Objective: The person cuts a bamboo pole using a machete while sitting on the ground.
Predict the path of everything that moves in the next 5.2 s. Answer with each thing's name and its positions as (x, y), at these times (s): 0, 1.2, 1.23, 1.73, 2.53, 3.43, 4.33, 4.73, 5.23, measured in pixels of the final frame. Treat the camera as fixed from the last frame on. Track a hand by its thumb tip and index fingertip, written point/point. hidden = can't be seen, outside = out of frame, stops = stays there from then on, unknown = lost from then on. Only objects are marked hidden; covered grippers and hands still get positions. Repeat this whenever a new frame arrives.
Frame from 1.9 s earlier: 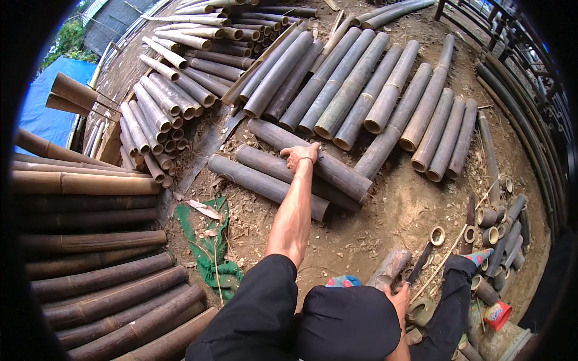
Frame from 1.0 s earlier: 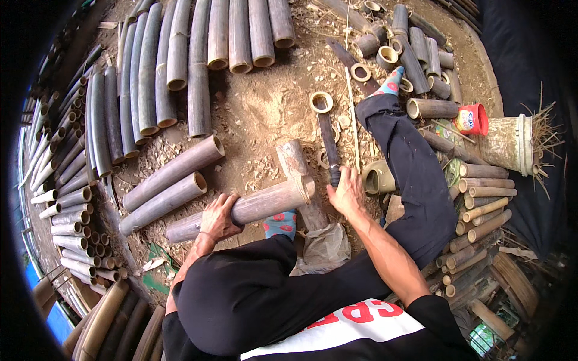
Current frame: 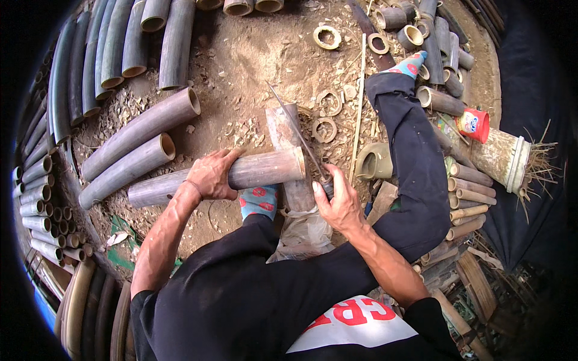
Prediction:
machete: (303, 144) (298, 134) (305, 159) (289, 124) (290, 112) (296, 137) (296, 135) (291, 122) (293, 127)
left hand: (232, 192)/(243, 153) (236, 195)/(236, 163) (236, 195)/(236, 163) (233, 196)/(234, 163) (234, 186)/(236, 162) (228, 194)/(234, 156) (229, 187)/(229, 157) (230, 183)/(228, 157) (230, 181)/(228, 159)
right hand: (317, 184)/(326, 168) (311, 178)/(319, 167) (311, 178)/(319, 168) (311, 177)/(318, 169) (307, 176)/(317, 165) (315, 180)/(325, 167) (313, 170)/(321, 158) (310, 174)/(318, 162) (312, 174)/(321, 160)

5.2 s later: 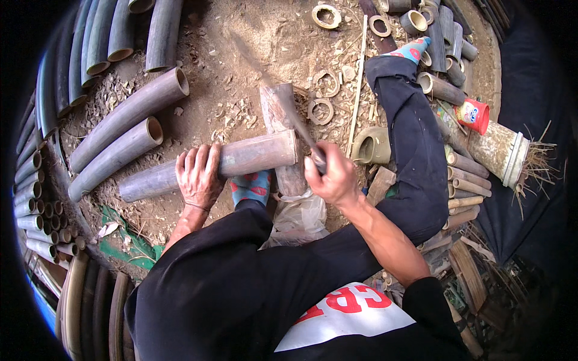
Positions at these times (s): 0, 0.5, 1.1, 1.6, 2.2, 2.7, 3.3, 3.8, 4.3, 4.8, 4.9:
machete: (287, 108) (289, 118) (282, 118) (292, 88) (289, 116) (306, 76) (286, 116) (285, 109) (300, 100) (289, 114) (287, 106)
left hand: (219, 166)/(217, 143) (217, 171)/(216, 140) (215, 173)/(216, 145) (213, 176)/(213, 146) (214, 167)/(212, 141) (216, 169)/(211, 146) (210, 179)/(218, 140) (212, 180)/(214, 144) (213, 177)/(215, 143) stops

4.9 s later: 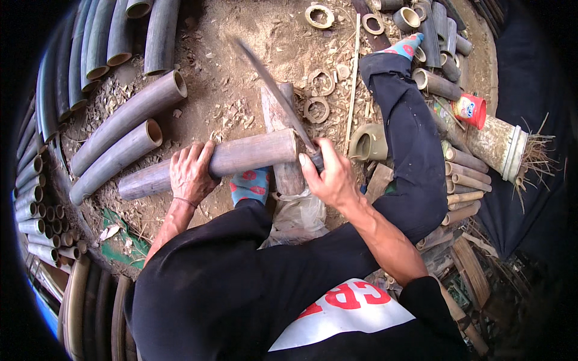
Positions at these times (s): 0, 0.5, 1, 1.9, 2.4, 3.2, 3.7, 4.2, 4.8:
purplish-brown bamboo tube: (209, 162) (209, 163) (208, 162) (209, 163) (209, 161) (209, 166) (211, 165) (110, 175) (206, 154)
machete: (284, 105) (289, 110) (284, 105) (297, 97) (290, 118) (308, 85) (288, 121) (294, 107) (303, 115)
left hand: (212, 174)/(212, 144) (215, 168)/(212, 144) (209, 180)/(213, 144) (210, 175)/(211, 144) (212, 169)/(210, 142) (213, 182)/(210, 149) (214, 184)/(212, 153) (105, 174)/(104, 155) (180, 167)/(192, 174)
right hand: (302, 158)/(313, 144) (303, 157)/(314, 142) (305, 160)/(315, 144) (306, 162)/(318, 146) (309, 156)/(317, 147) (308, 167)/(319, 148) (305, 159)/(313, 150) (278, 154)/(302, 140) (318, 174)/(329, 157)

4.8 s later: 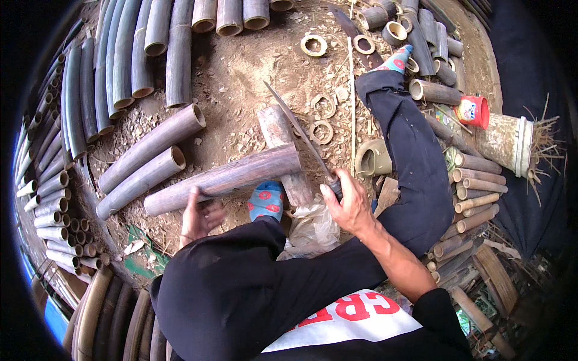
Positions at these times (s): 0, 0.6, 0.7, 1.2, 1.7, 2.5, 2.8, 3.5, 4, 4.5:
machete: (304, 137) (284, 136) (292, 135) (277, 114) (303, 158) (282, 136) (287, 141) (263, 116) (286, 132) (271, 117)
left hand: (201, 189)/(212, 197) (245, 193)/(242, 167) (245, 191)/(242, 165) (244, 197)/(241, 167) (244, 193)/(240, 160) (244, 188)/(240, 160) (246, 189)/(241, 160) (233, 192)/(236, 162) (235, 188)/(234, 159) (235, 185)/(236, 162)
right hand: (322, 188)/(332, 173) (303, 173)/(312, 158) (311, 171)/(317, 158) (302, 165)/(311, 150) (303, 168)/(311, 155) (307, 171)/(314, 157) (307, 169)/(315, 156) (297, 172)/(305, 156) (310, 168)/(318, 157) (298, 166)/(305, 150)

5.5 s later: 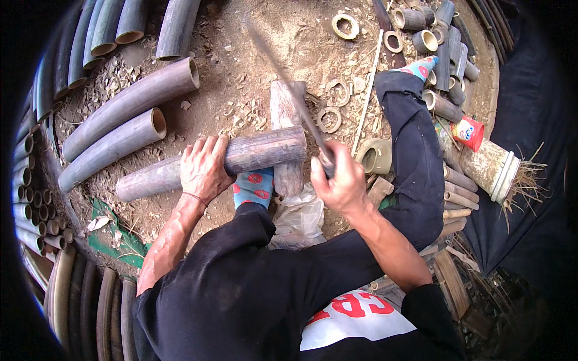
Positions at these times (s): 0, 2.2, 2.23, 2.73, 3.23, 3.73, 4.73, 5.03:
machete: (296, 99) (304, 114) (302, 113) (300, 88) (299, 93) (309, 100) (303, 103) (298, 117)
left hand: (227, 168)/(225, 140) (219, 160)/(226, 133) (218, 161)/(225, 133) (217, 162)/(224, 138) (218, 174)/(218, 137) (222, 165)/(218, 142) (225, 179)/(222, 143) (224, 173)/(220, 142)

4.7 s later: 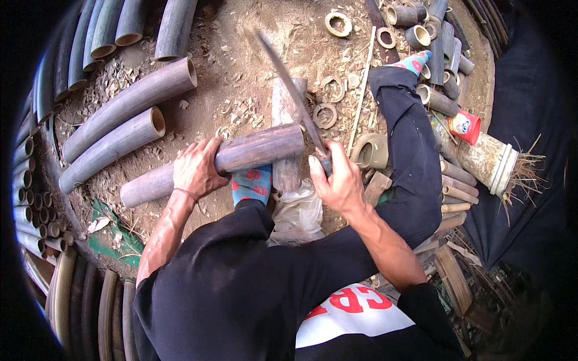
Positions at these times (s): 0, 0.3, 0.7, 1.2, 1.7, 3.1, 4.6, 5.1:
purplish-brown bamboo tube: (213, 163) (214, 168) (212, 166) (192, 84) outside outside hidden hidden
machete: (298, 101) (293, 116) (300, 112) (311, 109) (311, 109) (310, 103) (293, 118) (301, 107)
gray bamboo tube: (111, 148) (111, 148) (111, 148) (111, 148) (111, 148) (198, 150) (209, 144) (209, 147)
left hand: (223, 179)/(220, 143) (222, 173)/(218, 142) (222, 176)/(218, 149) (233, 142)/(261, 121) (167, 169)/(164, 167) (215, 167)/(229, 125) (228, 168)/(230, 136) (227, 164)/(233, 130)
right hand: (312, 163)/(323, 149) (311, 162)/(321, 149) (313, 153)/(323, 146) (263, 188)/(281, 134) outside (319, 159)/(324, 149) (310, 164)/(320, 156) (311, 159)/(320, 149)

